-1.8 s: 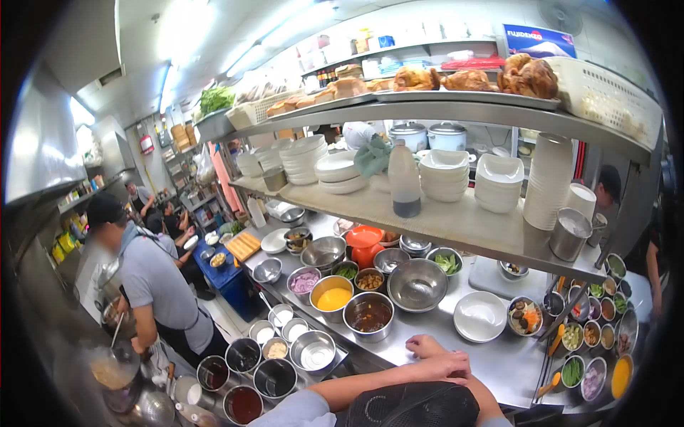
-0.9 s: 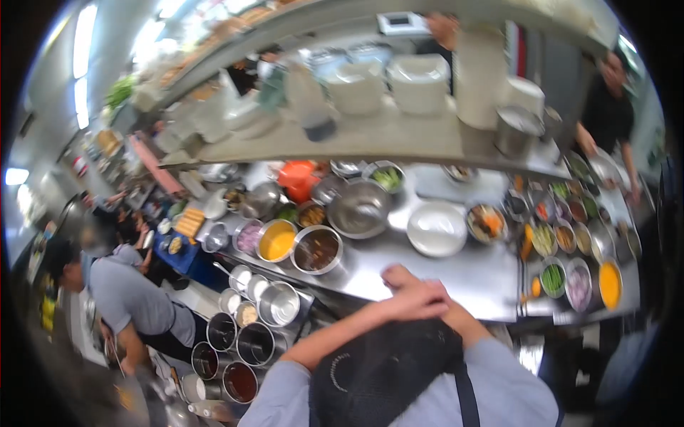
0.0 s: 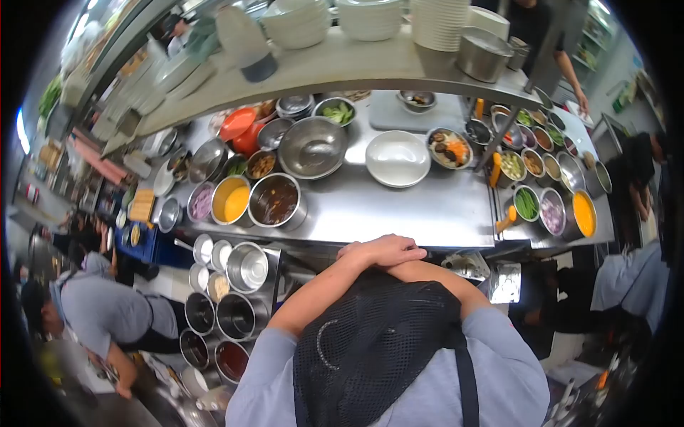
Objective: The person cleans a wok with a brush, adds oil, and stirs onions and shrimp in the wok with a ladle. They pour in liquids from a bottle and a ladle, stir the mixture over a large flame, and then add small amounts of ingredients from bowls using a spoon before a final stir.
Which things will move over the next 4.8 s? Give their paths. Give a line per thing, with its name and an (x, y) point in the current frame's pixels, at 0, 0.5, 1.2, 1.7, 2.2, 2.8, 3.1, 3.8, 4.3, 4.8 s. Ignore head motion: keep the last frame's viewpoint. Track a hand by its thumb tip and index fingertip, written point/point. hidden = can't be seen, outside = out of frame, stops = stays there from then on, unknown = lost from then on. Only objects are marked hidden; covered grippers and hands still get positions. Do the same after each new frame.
left hand: (424, 250)/(414, 250) (422, 232)/(415, 230) (451, 236)/(445, 234) (396, 297)/(424, 294) (353, 401)/(384, 410) outside outside (422, 348)/(420, 345) (420, 358)/(419, 354) (450, 356)/(452, 355)
right hand: (338, 251)/(336, 250) (345, 254)/(341, 255) (370, 241)/(365, 240) (434, 327)/(440, 312) (335, 420)/(349, 412) outside outside (355, 387)/(354, 388) (357, 383)/(356, 383) (353, 397)/(350, 396)

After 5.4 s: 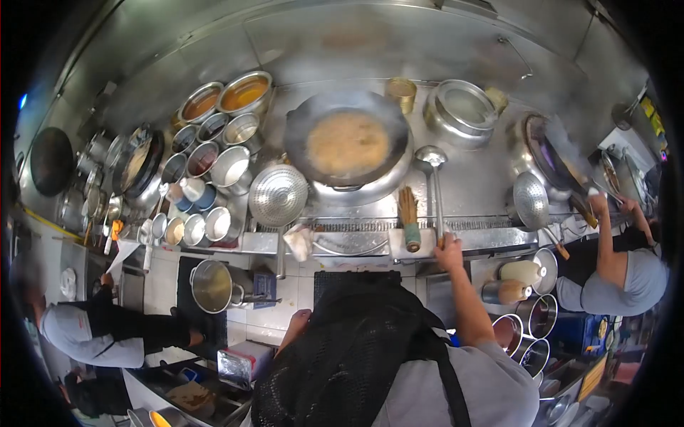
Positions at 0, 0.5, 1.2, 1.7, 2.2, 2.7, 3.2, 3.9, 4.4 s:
long steel ladle with wooden handle: (437, 197) (458, 184) (483, 140) (471, 141) (470, 120) (474, 137) (477, 137) (483, 134) (472, 91)
left hand: (312, 310)/(313, 310) (358, 262)/(354, 251) (420, 180)/(424, 171) (472, 122)/(457, 114) (482, 99)/(475, 105) (470, 126)/(458, 121) (483, 107)/(469, 106) (437, 173)/(434, 172) (327, 266)/(324, 272)
right hand: (436, 245)/(448, 228) (455, 220)/(459, 216) (476, 146)/(479, 151) (470, 149)/(469, 151) (461, 137)/(460, 139) (471, 136)/(473, 140) (471, 144)/(471, 146) (480, 141)/(481, 139) (471, 88)/(473, 90)

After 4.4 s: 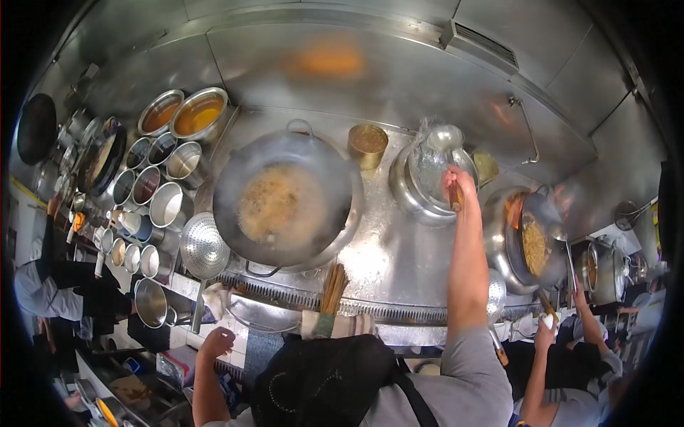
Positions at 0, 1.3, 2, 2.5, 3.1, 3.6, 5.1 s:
long steel ladle with wooden handle: (450, 169) (433, 189) (436, 200) (443, 194) (439, 194) (402, 178) (292, 234)
left hand: (235, 335)/(234, 337) (227, 368)/(231, 369) (224, 358)/(227, 358) (229, 365)/(233, 367) (228, 360)/(231, 360) (234, 362)/(234, 360) (226, 374)/(226, 372)
right hand: (448, 166)/(450, 170) (426, 196)/(437, 187) (436, 185)/(438, 193) (432, 201)/(445, 192) (442, 188)/(448, 193) (396, 194)/(407, 178) (295, 247)/(299, 228)

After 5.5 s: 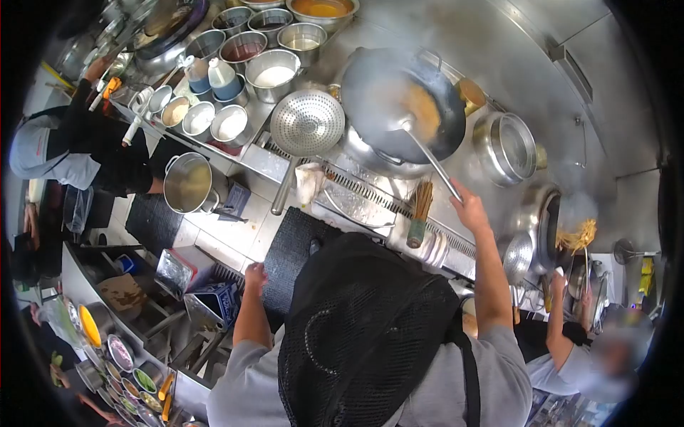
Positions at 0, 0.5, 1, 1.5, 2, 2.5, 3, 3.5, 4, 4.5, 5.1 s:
long steel ladle with wooden handle: (438, 169) (483, 190) (439, 158) (438, 131) (449, 169) (474, 190) (441, 134) (426, 147) (467, 183) (450, 180) (428, 126)
white cloth rag: (309, 183) (309, 183) (309, 183) (309, 183) (311, 176) (314, 176) (310, 199) (294, 202) (329, 185) (309, 202) (300, 222)
left hand: (263, 262)/(263, 262) (257, 189)/(254, 182) (286, 193)/(274, 180) (283, 195)/(274, 184) (312, 183)/(296, 167) (315, 181)/(298, 164) (310, 187)/(310, 177) (290, 188)/(302, 174) (330, 177)/(342, 164) (311, 194)/(321, 178) (301, 214)/(305, 200)
right hand: (453, 197)/(454, 178) (505, 225)/(506, 203) (448, 189)/(452, 173) (441, 141)/(444, 129) (467, 199)/(467, 179) (496, 222)/(496, 205) (443, 146)/(445, 135) (438, 177)/(439, 157) (488, 223)/(491, 202) (460, 207)/(465, 190) (430, 137)/(434, 126)

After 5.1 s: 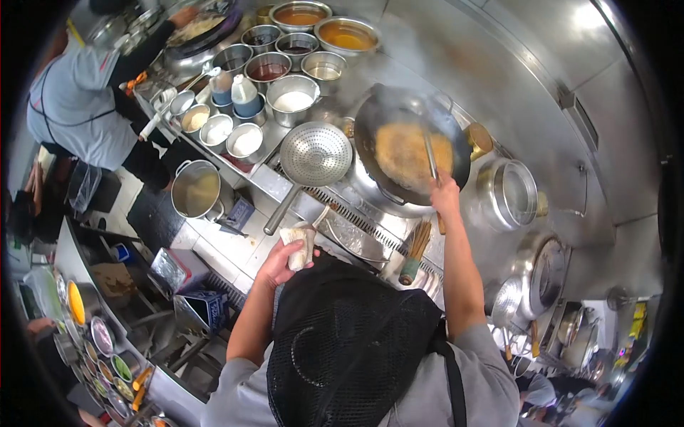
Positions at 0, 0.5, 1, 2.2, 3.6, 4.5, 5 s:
long steel ladle with wooden handle: (433, 169) (439, 214) (482, 248) (433, 206) (440, 177) (454, 267) (440, 262)
white cloth rag: (299, 247) (315, 234) (325, 231) (308, 245) (307, 250) (321, 220) (314, 229)
left hand: (301, 239)/(307, 226) (320, 218)/(325, 218) (336, 219)/(335, 218) (318, 233)/(311, 227) (319, 238)/(308, 230) (334, 214)/(317, 203) (319, 230)/(308, 219)
right hand: (433, 180)/(438, 170) (450, 247)/(455, 230) (497, 280)/(500, 262) (444, 239)/(447, 220) (446, 208)/(452, 196) (438, 293)/(449, 287) (420, 285)/(435, 273)

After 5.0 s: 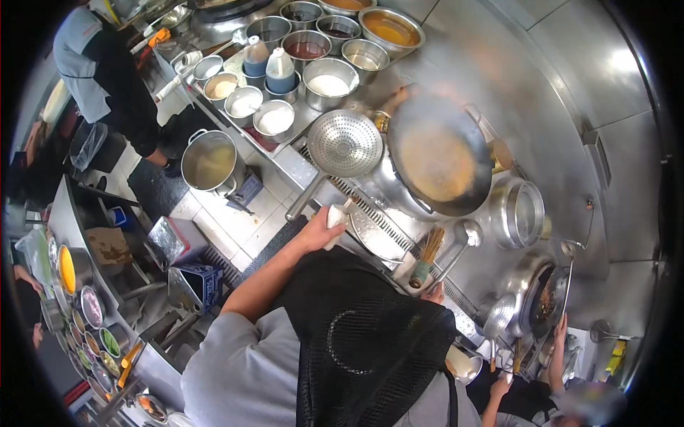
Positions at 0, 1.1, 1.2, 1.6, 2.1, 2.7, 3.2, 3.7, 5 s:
white cloth rag: (337, 222) (280, 229) (279, 231) (277, 246) (281, 232) (285, 228) (283, 225) (235, 227) (233, 245)
left hand: (344, 224)/(331, 210) (279, 203)/(290, 217) (280, 205)/(290, 221) (286, 230)/(285, 231) (284, 199)/(297, 221) (304, 207)/(307, 214) (302, 208)/(304, 214) (240, 233)/(243, 225) (241, 246)/(241, 230)
right hand: (426, 289)/(442, 279) (375, 340)/(394, 335) (357, 350)/(373, 347) (476, 385)/(480, 383) (508, 368)/(518, 364) (498, 359)/(508, 357) (343, 331)/(350, 329) (325, 332)/(329, 331) (326, 329)/(330, 327)

